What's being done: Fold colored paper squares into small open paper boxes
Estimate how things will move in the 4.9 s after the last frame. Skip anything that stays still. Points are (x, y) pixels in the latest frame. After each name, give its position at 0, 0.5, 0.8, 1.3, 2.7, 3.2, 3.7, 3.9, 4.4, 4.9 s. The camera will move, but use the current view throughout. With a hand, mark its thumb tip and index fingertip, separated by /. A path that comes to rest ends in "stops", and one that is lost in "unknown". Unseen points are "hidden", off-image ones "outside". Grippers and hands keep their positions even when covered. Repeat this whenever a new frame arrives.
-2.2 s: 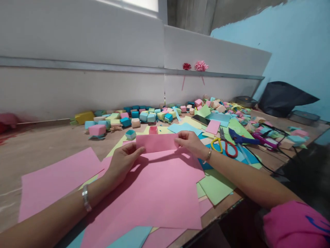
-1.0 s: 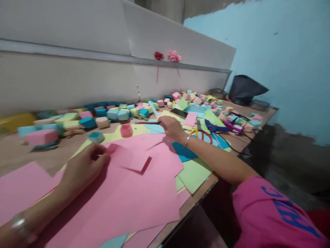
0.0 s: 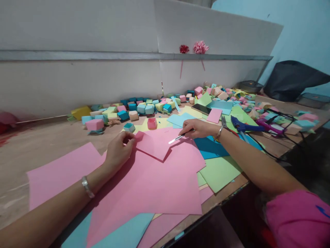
small pink paper strip: (153, 145) (150, 148) (149, 153) (152, 160) (152, 170) (153, 162) (155, 158) (159, 151) (161, 153) (161, 148)
silver craft knife: (179, 137) (177, 144) (175, 149) (174, 153) (162, 175) (191, 124) (197, 124) stops
left hand: (135, 140)/(135, 140) (131, 140)/(133, 138) (140, 142)/(140, 132) (155, 159)/(159, 145) (159, 162)/(162, 149) (149, 149)/(153, 142) (146, 155)/(148, 157) (155, 158)/(148, 158) (158, 162)/(155, 153) (148, 150)/(148, 153)
right hand: (185, 136)/(179, 137) (183, 142)/(177, 143) (181, 148)/(175, 149) (178, 153)/(171, 155) (170, 172)/(165, 176) (187, 121)/(185, 123) (166, 159)/(169, 161) (173, 147)/(176, 150) (171, 152)/(170, 146) (174, 143)/(173, 143)

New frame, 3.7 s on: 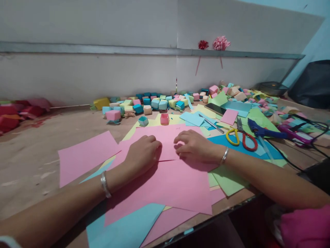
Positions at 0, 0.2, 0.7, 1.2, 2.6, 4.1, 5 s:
small pink paper strip: (167, 152) (171, 146) (172, 148) (173, 143) (174, 145) (175, 150) (168, 148)
left hand: (158, 148)/(160, 151) (166, 152)/(160, 151) (170, 156)/(166, 147) (161, 144)/(160, 146) (160, 149)/(160, 154) (161, 157)/(158, 163) (155, 148)/(152, 155)
right hand: (178, 154)/(180, 156) (185, 143)/(187, 146) (182, 148)/(182, 142) (186, 140)/(185, 140) (188, 140)/(190, 144) (191, 146)/(196, 150) (182, 136)/(182, 142)

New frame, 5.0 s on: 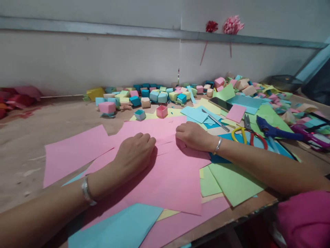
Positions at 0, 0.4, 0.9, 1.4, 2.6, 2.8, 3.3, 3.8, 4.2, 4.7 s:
small pink paper strip: (166, 147) (166, 146) (166, 146) (165, 148) (163, 148) (167, 147) (167, 138) (162, 129) (148, 137) (163, 139)
left hand: (151, 147)/(148, 154) (154, 146)/(153, 151) (159, 145)/(159, 145) (158, 145)/(157, 146) (159, 148)/(139, 153) (161, 149)/(155, 152) (155, 142)/(157, 141) (151, 135)/(153, 124) (158, 137)/(164, 134) (149, 138)/(156, 126)
right hand: (182, 134)/(182, 140) (181, 134)/(182, 140) (175, 136)/(168, 133) (174, 146)/(176, 145) (180, 143)/(182, 147) (180, 143)/(182, 147) (180, 133)/(179, 133) (175, 132)/(177, 134) (162, 144)/(168, 144) (172, 139)/(169, 140)

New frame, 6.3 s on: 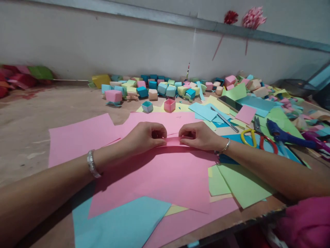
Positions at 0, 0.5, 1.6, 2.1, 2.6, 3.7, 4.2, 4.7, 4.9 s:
small pink paper strip: (173, 141) (173, 139) (171, 148) (172, 146) (172, 148) (173, 148) (165, 150) (162, 151) (161, 151)
right hand: (183, 141)/(182, 141) (183, 140)/(184, 143) (183, 140)/(188, 145) (183, 141)/(189, 146) (184, 146)/(188, 152) (199, 139)/(196, 138) (174, 145)/(177, 152) stops

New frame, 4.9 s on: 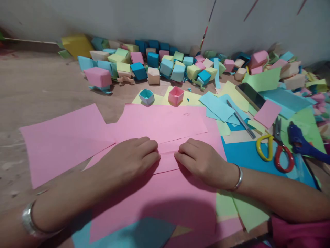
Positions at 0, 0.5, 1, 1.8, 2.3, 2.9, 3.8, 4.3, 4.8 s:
small pink paper strip: (167, 162) (168, 161) (170, 165) (167, 167) (168, 158) (170, 152) (170, 150) stops
left hand: (149, 159)/(148, 169) (158, 169)/(155, 168) (165, 184)/(165, 156) (146, 192)/(147, 168) (146, 175)/(144, 164) (141, 170)/(147, 177) (150, 156)/(144, 165) (154, 151)/(142, 163) (152, 148)/(141, 160)
right hand: (183, 157)/(184, 164) (184, 159)/(184, 165) (182, 164)/(182, 167) (184, 165)/(178, 161) (199, 152)/(188, 141) (193, 153)/(192, 162) (192, 148)/(196, 151) stops

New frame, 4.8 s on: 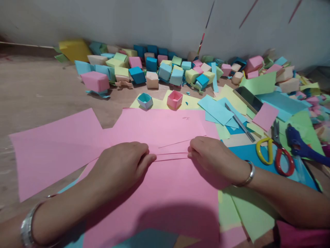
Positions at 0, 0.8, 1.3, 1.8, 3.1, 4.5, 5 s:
small pink paper strip: (170, 155) (171, 155) (171, 162) (174, 158) (168, 166) (182, 155) (178, 155)
left hand: (151, 154)/(139, 167) (151, 153)/(135, 166) (152, 169)/(135, 182) (164, 180)/(166, 182) (159, 198)/(171, 187) (162, 181)/(165, 189) (176, 191)/(182, 168)
right hand: (192, 152)/(196, 157) (194, 153)/(197, 155) (195, 153)/(197, 156) (194, 152)/(197, 154) (196, 152)/(198, 156) (194, 169)/(201, 152) (198, 171)/(188, 156)

